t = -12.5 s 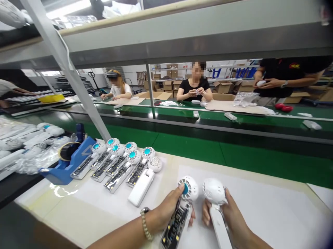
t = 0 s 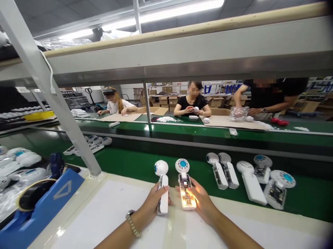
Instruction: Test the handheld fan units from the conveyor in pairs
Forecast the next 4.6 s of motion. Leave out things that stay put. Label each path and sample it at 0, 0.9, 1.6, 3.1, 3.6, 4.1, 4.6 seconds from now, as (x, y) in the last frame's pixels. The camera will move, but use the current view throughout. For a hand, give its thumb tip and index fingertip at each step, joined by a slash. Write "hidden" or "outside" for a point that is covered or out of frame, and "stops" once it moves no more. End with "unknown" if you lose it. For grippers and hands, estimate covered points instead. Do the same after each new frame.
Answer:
white handheld fan with clear handle: (162, 187) (162, 187) (162, 187) hidden hidden hidden (182, 187)
white handheld fan with clear handle: (185, 184) (187, 187) (186, 189) (109, 155) (104, 144) stops
white handheld fan with clear handle: (328, 181) (328, 181) (328, 181) (328, 181) (328, 181) (268, 180) (218, 190)
right hand: (187, 186)/(187, 176) (187, 189)/(186, 177) (187, 194)/(185, 178) (129, 153)/(129, 153) (194, 152)/(193, 150) (243, 174)/(248, 178) (200, 192)/(198, 182)

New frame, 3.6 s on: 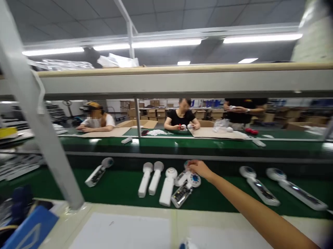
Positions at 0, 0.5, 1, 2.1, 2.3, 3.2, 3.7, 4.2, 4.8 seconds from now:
white handheld fan with clear handle: hidden hidden (207, 207) (207, 200) (207, 200) (207, 201) (206, 202) (208, 202) (185, 201)
white handheld fan with clear handle: (259, 185) (248, 187) (210, 209) (212, 204) (212, 204) (214, 202) (216, 202) (220, 201) (242, 192)
right hand: (191, 166)/(189, 164) (238, 184)/(243, 188) (204, 211)/(200, 198) (206, 214)/(200, 197) (207, 214)/(200, 197) (207, 221)/(200, 197) (206, 221)/(199, 197) (207, 222)/(199, 197) (218, 181)/(214, 190)

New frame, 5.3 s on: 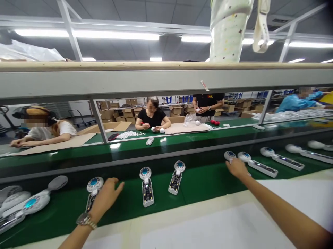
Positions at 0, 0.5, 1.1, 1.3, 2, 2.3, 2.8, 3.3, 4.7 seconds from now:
white handheld fan with clear handle: (94, 194) (25, 219) stops
white handheld fan with clear handle: (147, 186) (133, 192) (128, 228) (128, 226) (133, 227) (134, 226) (137, 225) (137, 224) (142, 222)
white handheld fan with clear handle: (219, 169) (211, 171) (162, 213) (164, 211) (163, 215) stops
left hand: (124, 183)/(120, 184) (146, 189)/(140, 188) (147, 221)/(147, 208) (146, 222)/(147, 207) (146, 233)/(147, 211) (146, 232)/(147, 211) (146, 232)/(148, 212) (147, 229)/(148, 212) (146, 235)/(147, 211)

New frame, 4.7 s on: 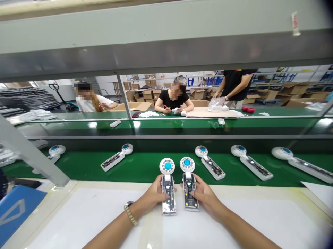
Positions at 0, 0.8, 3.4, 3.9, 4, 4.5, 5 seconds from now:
white handheld fan with clear handle: (168, 186) (167, 186) (104, 168) stops
white handheld fan with clear handle: (189, 184) (190, 184) (155, 169) stops
white handheld fan with clear handle: (210, 163) (210, 163) (210, 163) (210, 163) (210, 163) (129, 160) (159, 183)
white handheld fan with clear handle: (252, 163) (252, 163) (252, 163) (252, 163) (252, 163) (170, 166) (186, 184)
right hand: (192, 192)/(190, 174) (191, 192)/(190, 174) (202, 223)/(198, 200) unknown

